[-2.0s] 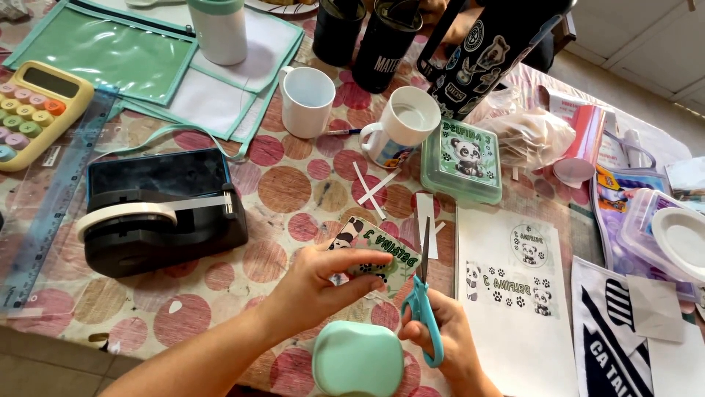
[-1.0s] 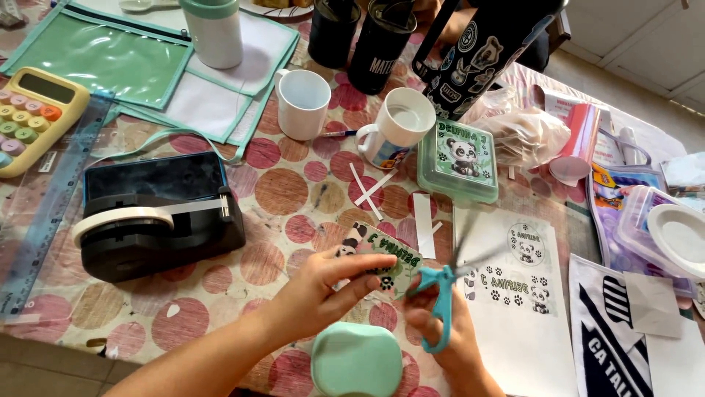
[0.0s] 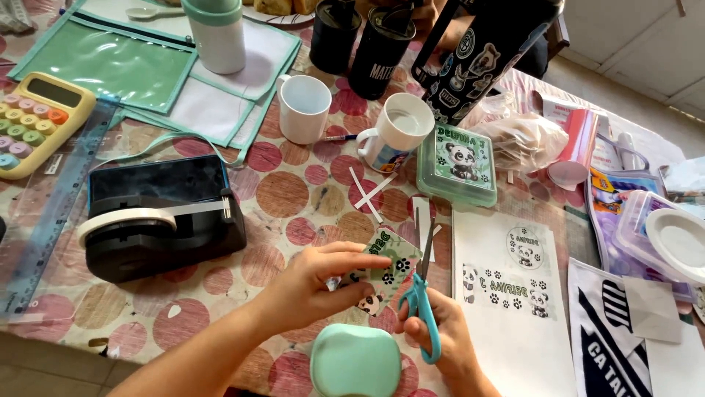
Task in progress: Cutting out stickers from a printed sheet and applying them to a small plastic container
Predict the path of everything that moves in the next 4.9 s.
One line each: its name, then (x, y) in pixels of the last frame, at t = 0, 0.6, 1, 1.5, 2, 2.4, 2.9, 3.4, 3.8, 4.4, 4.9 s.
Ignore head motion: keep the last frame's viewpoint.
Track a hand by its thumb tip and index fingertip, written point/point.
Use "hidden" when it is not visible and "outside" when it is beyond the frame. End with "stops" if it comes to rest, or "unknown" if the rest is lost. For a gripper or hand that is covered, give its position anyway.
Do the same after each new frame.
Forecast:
turquoise-handled scissors: (421, 287) (423, 287) (427, 284) (477, 283) (408, 292) (410, 292) (410, 292) (420, 272) (402, 269) stops
panda name sticker: (382, 270) (383, 274) (383, 271) (378, 276) (360, 251) (361, 253) (362, 253) (360, 250) (378, 265) (371, 371) (367, 367)
left hand: (371, 288)/(389, 263) (372, 292)/(393, 268) (373, 292)/(391, 266) (385, 303)/(397, 292) (370, 278)/(377, 255) (373, 282)/(379, 258) (373, 283)/(380, 260) (371, 276)/(381, 255) (374, 295)/(376, 256) outside/(338, 379) outside/(336, 374)
right hand: (407, 319)/(401, 317) (408, 319)/(402, 325) (416, 313)/(409, 316) (421, 304)/(423, 282) (393, 330)/(396, 333) (393, 331)/(398, 335) (395, 329)/(398, 336) (406, 303)/(408, 300) (411, 312)/(419, 275) (398, 380)/(408, 352) (392, 381)/(398, 358)

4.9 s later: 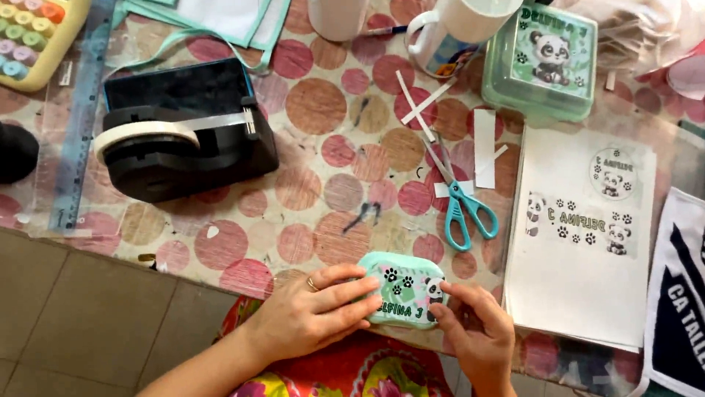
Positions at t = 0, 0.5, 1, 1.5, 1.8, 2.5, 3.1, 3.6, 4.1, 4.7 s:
panda name sticker: (408, 294) (406, 292) (405, 292) (405, 292) (405, 292) (405, 292) (443, 309) (502, 335) (382, 396) outside
left hand: (365, 321)/(376, 302) (365, 318)/(376, 298) (362, 317)/(373, 298) (362, 317)/(372, 297) (360, 313)/(374, 295) (360, 315)/(375, 300) outside/(619, 359) outside outside/(389, 379) outside
right hand: (433, 308)/(441, 287) (432, 306)/(440, 282) (433, 305)/(441, 282) (433, 306)/(441, 283) (434, 304)/(441, 283) (432, 305)/(448, 273) outside outside/(629, 379) outside/(414, 379) outside

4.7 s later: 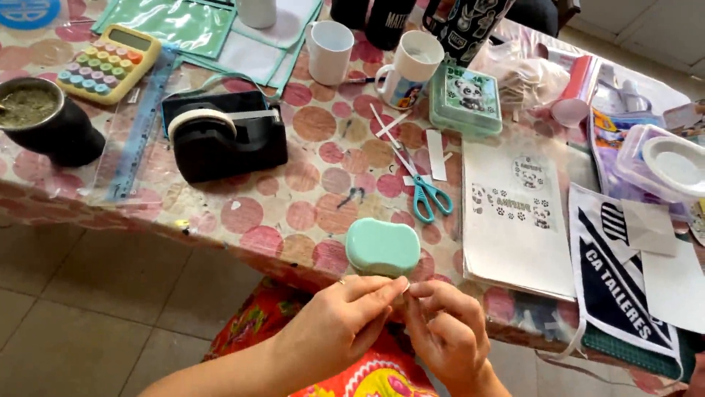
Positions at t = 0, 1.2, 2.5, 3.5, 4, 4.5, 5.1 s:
panda name sticker: (401, 300) (404, 311) (405, 311) (405, 324) (392, 334) (389, 317) (444, 286)
white sticker backing paper: hidden hidden hidden hidden (401, 312) (397, 290) (341, 162)
left hand: (387, 312)/(406, 280) (389, 326)/(409, 293) (391, 324)/(408, 293) (400, 326)/(414, 301) (402, 304)/(388, 320) (377, 267)/(373, 280) (347, 198)/(347, 172)
right hand: (407, 299)/(439, 329) (410, 309)/(440, 345) (409, 310)/(439, 346) (421, 309)/(447, 345) (406, 326)/(415, 338) (419, 319)/(412, 305) (474, 289)/(486, 285)

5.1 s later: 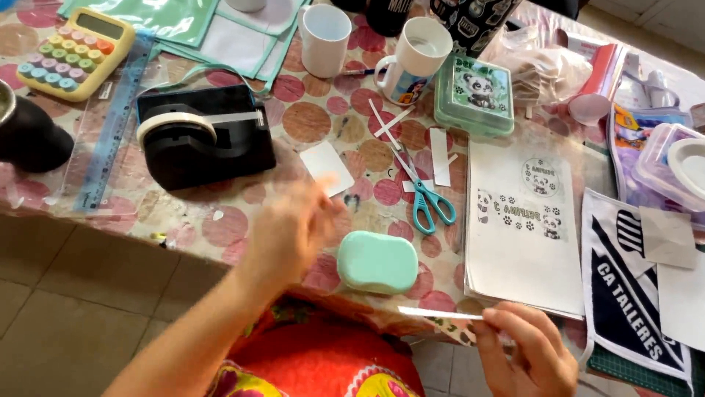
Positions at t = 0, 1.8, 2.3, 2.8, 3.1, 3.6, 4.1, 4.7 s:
panda name sticker: (441, 314) hidden (405, 287) (394, 276) (390, 265) (387, 260) stops
left hand: (335, 213)/(335, 183) (343, 252)/(350, 240) (363, 278)/(359, 279) (365, 257)/(359, 260) (363, 250)/(352, 234) (361, 250)/(343, 239) stops

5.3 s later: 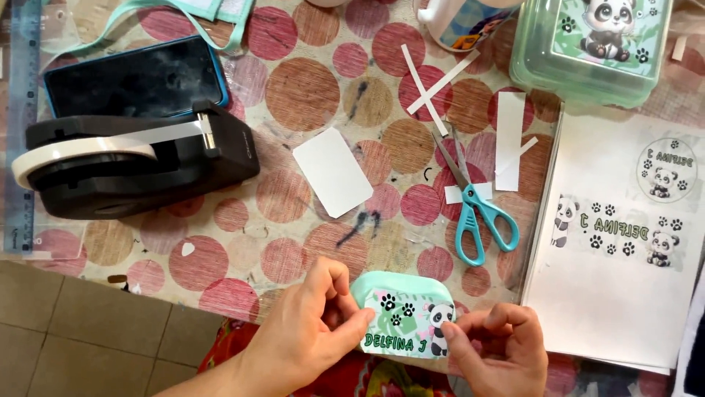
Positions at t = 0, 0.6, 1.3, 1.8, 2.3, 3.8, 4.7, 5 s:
right hand: (447, 328)/(490, 329) (448, 325)/(490, 328) (447, 325)/(488, 328) (447, 324)/(488, 325) (447, 325)/(489, 327) (450, 347)/(453, 308) (380, 364)/(412, 303) (379, 353)/(401, 308)

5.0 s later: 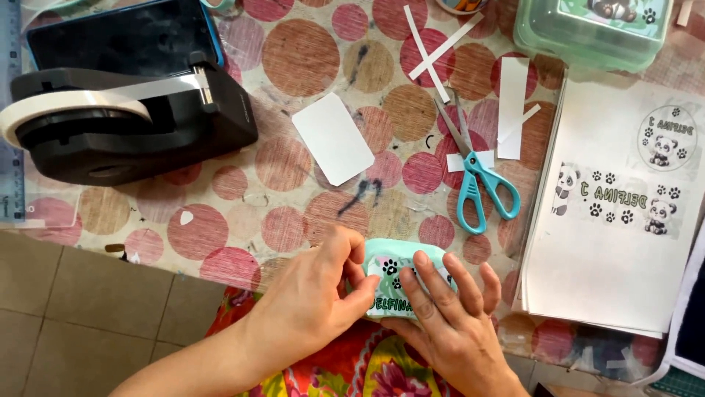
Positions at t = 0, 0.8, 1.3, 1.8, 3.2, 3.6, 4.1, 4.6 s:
left hand: (375, 285)/(355, 263) (370, 311)/(363, 230) (369, 308)/(368, 236) (365, 306)/(394, 257) (370, 321)/(379, 250) (395, 334)/(415, 289) (365, 339)/(339, 251) (370, 328)/(343, 245)
right hand: (382, 319)/(404, 273) (386, 312)/(392, 273) (394, 312)/(358, 294) (357, 350)/(377, 293) (437, 336)/(487, 278) (418, 330)/(431, 292) (390, 339)/(436, 290) (352, 327)/(371, 273)

